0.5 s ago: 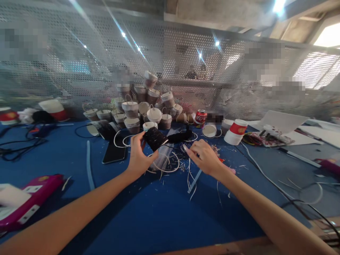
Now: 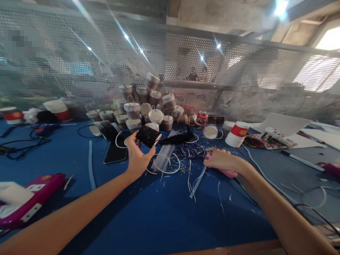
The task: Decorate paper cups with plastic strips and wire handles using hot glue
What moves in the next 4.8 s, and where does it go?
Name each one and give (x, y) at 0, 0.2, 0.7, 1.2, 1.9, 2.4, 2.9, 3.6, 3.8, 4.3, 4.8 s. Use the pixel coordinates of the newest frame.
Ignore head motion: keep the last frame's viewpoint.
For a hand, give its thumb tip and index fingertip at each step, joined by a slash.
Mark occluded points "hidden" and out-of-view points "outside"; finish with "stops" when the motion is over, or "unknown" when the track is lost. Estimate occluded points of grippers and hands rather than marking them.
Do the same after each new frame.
black-wrapped paper cup: (149, 137) (150, 137) (155, 137) (157, 138) stops
pink hot glue gun: (217, 163) (211, 160) (204, 141) (199, 148) (198, 148) (196, 151) (196, 151) (197, 149) stops
left hand: (155, 147)/(140, 132) (155, 148)/(140, 132) (160, 151)/(145, 135) (161, 152)/(146, 135) stops
right hand: (205, 163)/(211, 159) (213, 168)/(214, 165) (202, 141)/(196, 146) (195, 150)/(193, 156) (194, 151)/(192, 157) (191, 156)/(188, 160) (190, 157)/(189, 161) (192, 153)/(191, 158) (193, 152)/(193, 157) (195, 151)/(193, 153) (193, 154)/(194, 157)

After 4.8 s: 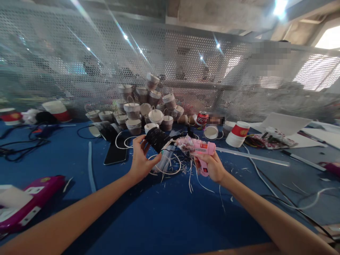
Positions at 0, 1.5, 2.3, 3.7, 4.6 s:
black-wrapped paper cup: (158, 140) (164, 147) (169, 151) (172, 151) (165, 152)
pink hot glue gun: (201, 150) (222, 165) stops
left hand: (162, 154)/(148, 137) (164, 157)/(158, 136) (167, 163)/(164, 142) (167, 157)/(162, 143) (155, 154)/(163, 148)
right hand: (194, 154)/(195, 158) (177, 164)/(177, 172) (187, 147)/(191, 160) (186, 147)/(186, 161) (189, 153)/(190, 165)

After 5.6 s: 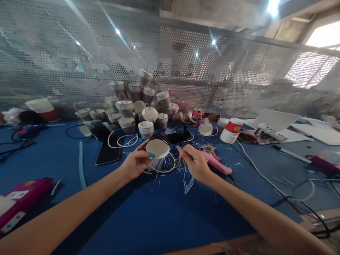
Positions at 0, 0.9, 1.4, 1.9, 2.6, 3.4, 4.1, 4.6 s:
black-wrapped paper cup: (158, 147) (168, 149) (164, 145) (149, 136) (149, 136) stops
pink hot glue gun: (214, 161) (214, 161) (214, 161) (210, 161) (204, 156) (192, 146) (189, 150) (196, 143)
left hand: (150, 154)/(151, 138) (165, 166)/(160, 136) (162, 159)/(155, 134) (153, 149)/(139, 134) (154, 149)/(139, 134) stops
right hand: (181, 150)/(181, 161) (181, 156)/(175, 150) (178, 159)/(175, 141) (204, 163)/(208, 155) unknown

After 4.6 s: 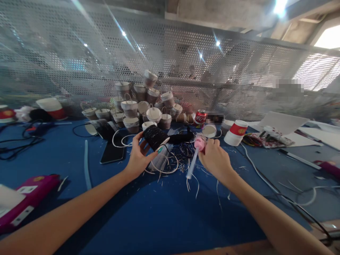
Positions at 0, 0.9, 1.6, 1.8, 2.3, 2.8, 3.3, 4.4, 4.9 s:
black-wrapped paper cup: (156, 137) (165, 146) (168, 148) stops
pink hot glue gun: (200, 145) (220, 160) stops
left hand: (159, 151)/(146, 133) (164, 158)/(158, 136) (166, 162)/(160, 139) (165, 162)/(160, 138) (165, 161)/(159, 138) (164, 159)/(159, 141) (164, 162)/(161, 138) (160, 151)/(166, 150) (165, 154)/(167, 150)
right hand: (202, 150)/(204, 147) (181, 151)/(182, 163) (186, 146)/(187, 156) (185, 147)/(188, 157) (184, 149)/(186, 159) (182, 150)/(185, 160) (193, 142)/(181, 155) (189, 143)/(185, 152) (188, 145)/(187, 156)

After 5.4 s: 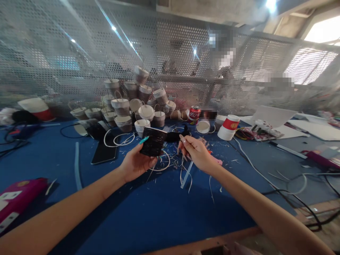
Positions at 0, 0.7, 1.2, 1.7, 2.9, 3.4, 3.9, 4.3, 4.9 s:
black-wrapped paper cup: (154, 142) (155, 145) (154, 149) (149, 145) (147, 144) (145, 136) (138, 132) (145, 137) (147, 146)
blue-handled scissors: hidden hidden hidden hidden (186, 144) (187, 141) (188, 137) (189, 134) (186, 139)
thin wooden stick: hidden hidden hidden hidden hidden hidden hidden (188, 154) (194, 158)
left hand: (146, 141)/(156, 142) (157, 159)/(156, 137) (157, 157)/(147, 140) (145, 151)/(144, 141) (148, 154)/(147, 134) (147, 139)/(151, 129) (140, 132)/(144, 125) (142, 143)/(150, 131) (134, 154)/(152, 136)
right hand: (182, 138)/(180, 149) (180, 144)/(177, 151) (176, 146)/(173, 152) (186, 140)/(182, 138) (186, 148)/(193, 141) unknown

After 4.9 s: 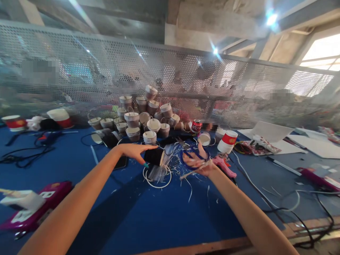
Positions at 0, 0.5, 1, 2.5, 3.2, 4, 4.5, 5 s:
black-wrapped paper cup: (155, 157) (155, 158) (153, 157) (153, 159) (153, 157) (141, 124) (157, 135) (160, 139)
blue-handled scissors: (189, 153) (187, 155) (183, 161) (176, 160) (187, 155) (181, 161) stops
thin wooden stick: (195, 170) (193, 188) stops
left hand: (144, 164)/(159, 148) (163, 150)/(160, 151) (159, 147)/(160, 147) (162, 146)/(161, 148) (159, 141)/(157, 130) (143, 132)/(141, 118) (154, 138)/(161, 133) (156, 137)/(163, 137)
right hand: (196, 143)/(189, 156) (186, 152)/(186, 161) (184, 171)/(188, 167) (173, 164)/(179, 160) (185, 153)/(192, 156) (196, 147)/(192, 146) (200, 138)/(185, 143) (183, 150)/(184, 156)

